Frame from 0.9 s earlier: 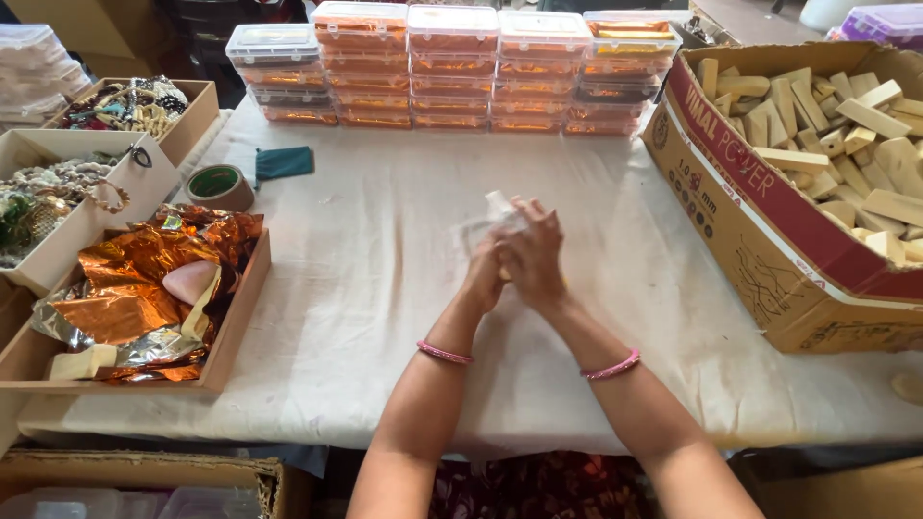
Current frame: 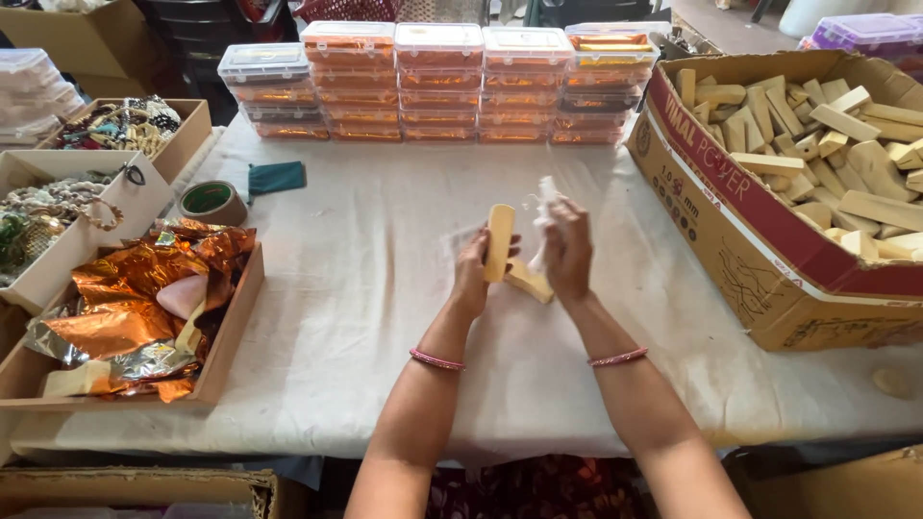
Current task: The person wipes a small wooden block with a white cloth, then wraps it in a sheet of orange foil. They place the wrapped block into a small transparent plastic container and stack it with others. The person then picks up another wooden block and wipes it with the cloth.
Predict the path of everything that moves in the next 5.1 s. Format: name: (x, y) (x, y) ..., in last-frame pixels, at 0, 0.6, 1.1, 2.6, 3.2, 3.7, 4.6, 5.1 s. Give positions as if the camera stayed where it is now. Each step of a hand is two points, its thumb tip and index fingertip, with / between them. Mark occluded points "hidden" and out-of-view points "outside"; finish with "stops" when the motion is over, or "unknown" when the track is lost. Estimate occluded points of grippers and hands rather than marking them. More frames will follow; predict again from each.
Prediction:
pale wooden block: (499, 242) (491, 244) (498, 250) (521, 256) (520, 264) (499, 248) (498, 243) (507, 256)
pale wooden block: (529, 281) (529, 281) (529, 281) (529, 281) (529, 281) (529, 281) (514, 273) (507, 268)
white cloth: (545, 216) (511, 219) (532, 218) (545, 226) (548, 212) (567, 265) (528, 255) (537, 227)
left hand: (482, 232)/(502, 224) (483, 230)/(495, 225) (487, 237)/(500, 224) (519, 241)/(527, 228) (514, 239)/(529, 242) (499, 237)/(491, 219) (499, 253)/(483, 216) (512, 284)/(489, 256)
right hand: (545, 225)/(547, 212) (520, 239)/(517, 219) (540, 229)/(540, 213) (545, 219)/(545, 210) (549, 218)/(544, 206) (545, 231)/(553, 229) (508, 271)/(515, 240) (528, 243)/(523, 222)

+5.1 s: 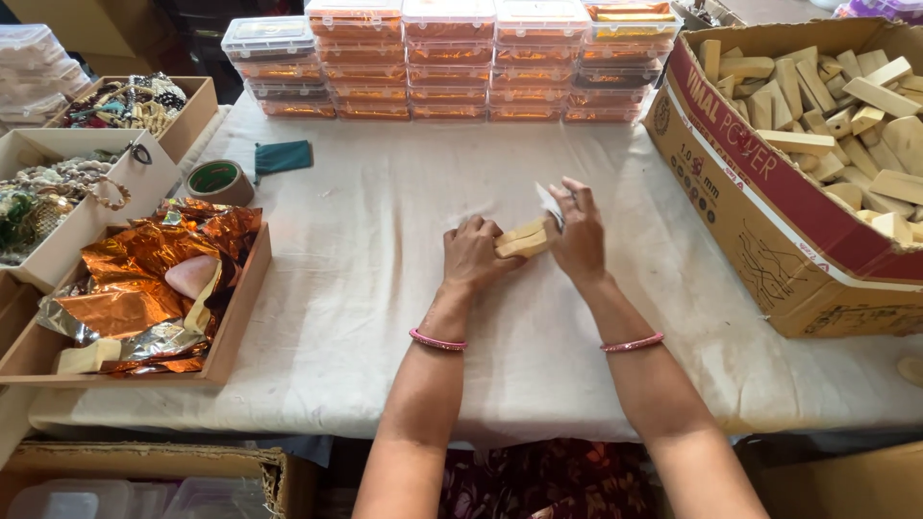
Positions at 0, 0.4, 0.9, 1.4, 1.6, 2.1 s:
pale wooden block: (519, 235) (510, 242) (512, 241) (507, 243) stops
pale wooden block: (525, 247) (517, 252) (520, 250) (515, 251) (512, 251) (504, 251)
white cloth: (551, 206) (532, 232) (536, 229) (529, 227) (510, 249) (525, 246)
right hand: (542, 222)/(537, 200) (535, 229)/(532, 213) (534, 232)/(532, 221) (532, 232)/(531, 222) (510, 247)/(503, 235) (511, 237)/(511, 227)

